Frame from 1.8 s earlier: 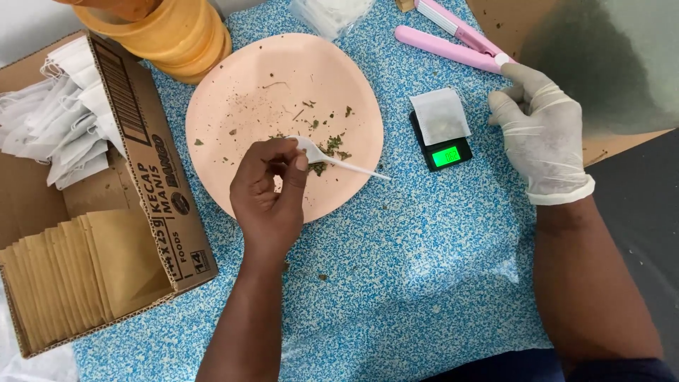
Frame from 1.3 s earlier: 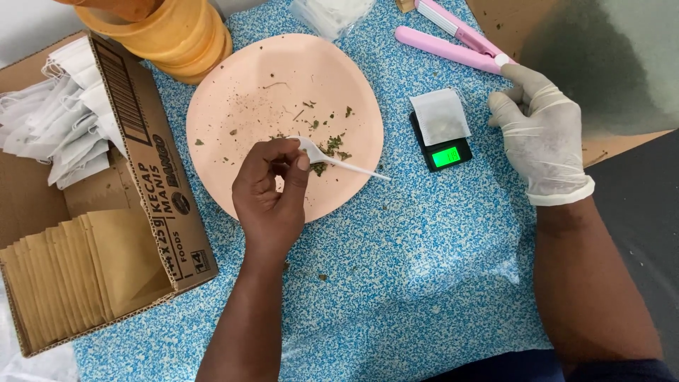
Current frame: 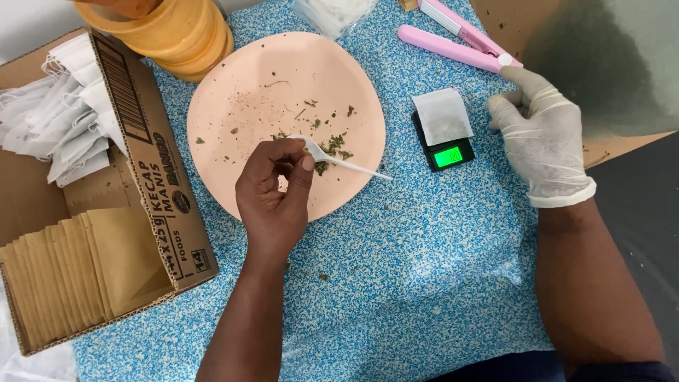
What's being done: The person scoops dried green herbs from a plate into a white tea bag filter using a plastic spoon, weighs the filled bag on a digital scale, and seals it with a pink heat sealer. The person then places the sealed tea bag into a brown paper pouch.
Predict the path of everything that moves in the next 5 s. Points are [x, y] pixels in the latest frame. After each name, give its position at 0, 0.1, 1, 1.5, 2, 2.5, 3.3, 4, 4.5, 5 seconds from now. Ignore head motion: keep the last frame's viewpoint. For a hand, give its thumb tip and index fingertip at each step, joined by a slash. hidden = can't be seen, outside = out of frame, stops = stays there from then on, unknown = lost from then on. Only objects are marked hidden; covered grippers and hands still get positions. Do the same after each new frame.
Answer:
white tea bag filter: [442, 116] [442, 116] [441, 109] [375, 158] [269, 142] [220, 137] [225, 142] [229, 142] [281, 158] [289, 161]
white plastic spoon: [338, 161] [338, 161] [338, 161] [338, 161] [338, 161] [329, 155] [378, 118] [347, 150] [360, 113] [338, 125]
left hand: [307, 160]/[303, 145] [307, 161]/[303, 144] [271, 154]/[263, 136] [332, 186]/[330, 148] [258, 145]/[254, 135] [195, 142]/[201, 136] [198, 149]/[214, 142] [199, 149]/[218, 143] [258, 154]/[268, 157] [267, 156]/[278, 161]
right hand: [490, 100]/[497, 67] [482, 104]/[489, 69] [465, 108]/[474, 64] [403, 179]/[417, 132] [314, 140]/[314, 98] [343, 165]/[349, 157] [388, 127]/[387, 112] [353, 158]/[355, 149] [375, 128]/[367, 114] [351, 138]/[342, 122]

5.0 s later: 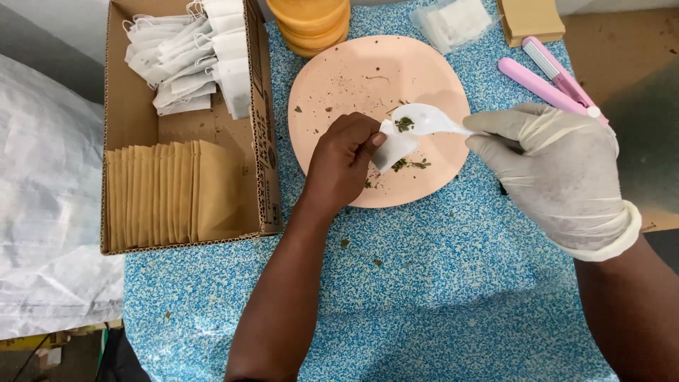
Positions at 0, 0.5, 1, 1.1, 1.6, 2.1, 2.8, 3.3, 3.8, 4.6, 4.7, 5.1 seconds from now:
white tea bag filter: [394, 145] [387, 129] [386, 112] [395, 119] [417, 145] [390, 125] [389, 131] [389, 130] [397, 132] [396, 134] [396, 134] [415, 147]
white plastic spoon: [447, 125] [463, 115] [424, 157] stops
left hand: [378, 135]/[382, 142] [366, 123]/[372, 124] [366, 119]/[378, 107] [375, 125]/[385, 112] [405, 146]/[407, 132] [377, 128]/[373, 124] [378, 132]/[371, 123] [380, 133]/[373, 124] [386, 135]/[379, 124] [387, 136]/[380, 125] [387, 136]/[380, 124] [406, 148]/[401, 135]
right hand: [470, 137]/[465, 121] [477, 129]/[470, 113] [433, 147]/[446, 118] [420, 150]/[438, 113] [420, 147]/[433, 133] [549, 146]/[535, 121] [540, 144]/[530, 125] [535, 145]/[530, 125] [608, 136]/[602, 98] [626, 133]/[617, 97] [627, 135]/[619, 97] [545, 144]/[541, 128]

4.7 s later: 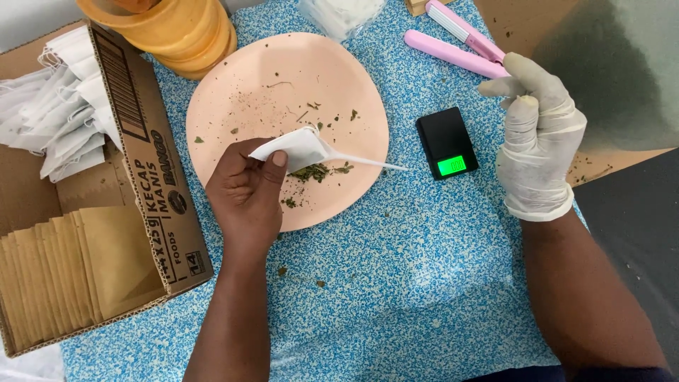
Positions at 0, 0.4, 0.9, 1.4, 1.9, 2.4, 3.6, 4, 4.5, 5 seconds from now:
white tea bag filter: [294, 149] [317, 158] [357, 176] [369, 161] [440, 122] [440, 125] [442, 125] [442, 125] [444, 124] [394, 133]
left hand: [280, 156]/[271, 143] [304, 164]/[296, 150] [345, 178]/[344, 168] [345, 179]/[339, 161] [329, 172]/[325, 155] [329, 173]/[325, 156] [329, 172]/[324, 154] [330, 171]/[327, 155] [330, 173]/[327, 156] [369, 194]/[365, 156]
right hand: [522, 101]/[513, 57] [447, 127]/[439, 109] [372, 188]/[378, 169] [388, 165]/[391, 156] [461, 134]/[462, 126] [459, 128]/[468, 118] [500, 95]/[491, 99] [477, 113]/[479, 97] [467, 133]/[464, 109] [418, 154]/[422, 165]

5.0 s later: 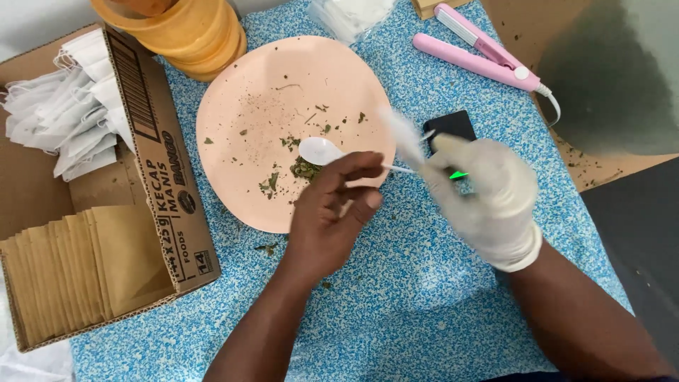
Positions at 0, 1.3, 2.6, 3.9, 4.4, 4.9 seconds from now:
white tea bag filter: [403, 136] [344, 149] stops
left hand: [378, 196]/[374, 158] [333, 174]/[329, 170] [337, 174]/[330, 175] stops
right hand: [427, 157]/[431, 167] [484, 157]/[475, 100] [468, 135]/[462, 129] [484, 160]/[471, 111] [481, 162]/[468, 112] [482, 161]/[465, 116]

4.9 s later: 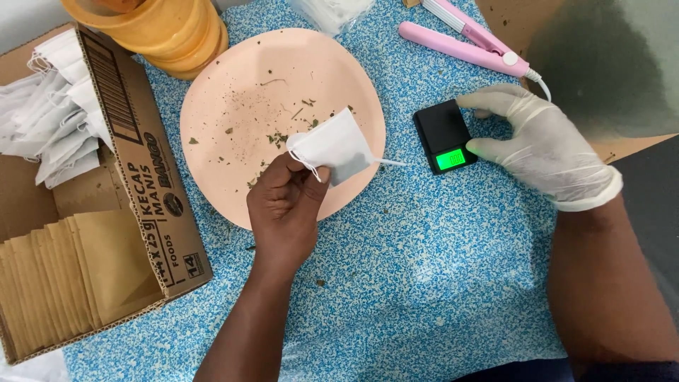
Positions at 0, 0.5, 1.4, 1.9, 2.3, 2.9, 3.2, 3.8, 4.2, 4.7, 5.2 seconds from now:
white tea bag filter: [333, 147] [369, 165] [442, 108] [446, 116] stops
left hand: [325, 172]/[320, 170] [358, 187]/[358, 168] [349, 185]/[346, 165] [348, 186]/[346, 165] [347, 184]/[344, 164] stops
right hand: [473, 151]/[454, 105] [403, 180]/[394, 136] [459, 126]/[457, 88] [464, 127]/[466, 93] [478, 107]/[483, 86] [493, 92]/[488, 80] [495, 92]/[488, 81] [492, 92]/[486, 80] [491, 92]/[487, 82] [468, 111]/[469, 89] [470, 113]/[470, 78]

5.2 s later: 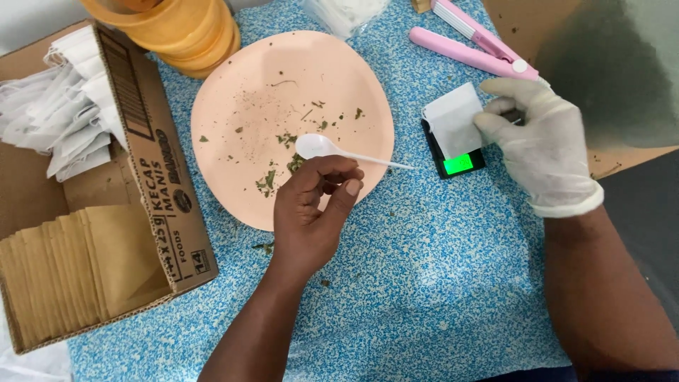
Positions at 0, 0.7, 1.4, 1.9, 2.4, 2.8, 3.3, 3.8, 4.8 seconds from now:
white tea bag filter: [455, 120] [359, 173] [239, 134] [236, 140] [244, 139] [232, 135] [235, 136] [232, 136] [229, 137]
white plastic spoon: [353, 156] [353, 156] [353, 156] [328, 152] [304, 104] [302, 100] [346, 129] [337, 154] [334, 163]
left hand: [354, 183]/[353, 165] [340, 179]/[331, 166] [219, 144]/[218, 136] [200, 140]/[210, 132] [214, 133]/[205, 112] [195, 135]/[205, 129] [220, 135]/[220, 124] stops
right hand: [479, 119]/[480, 85] [395, 184]/[394, 153] [367, 166]/[365, 148] [361, 150]/[365, 142] [333, 94]/[327, 82] [339, 90]/[330, 81] [383, 121]/[375, 110] [381, 137]/[386, 146] [371, 149]/[380, 141]

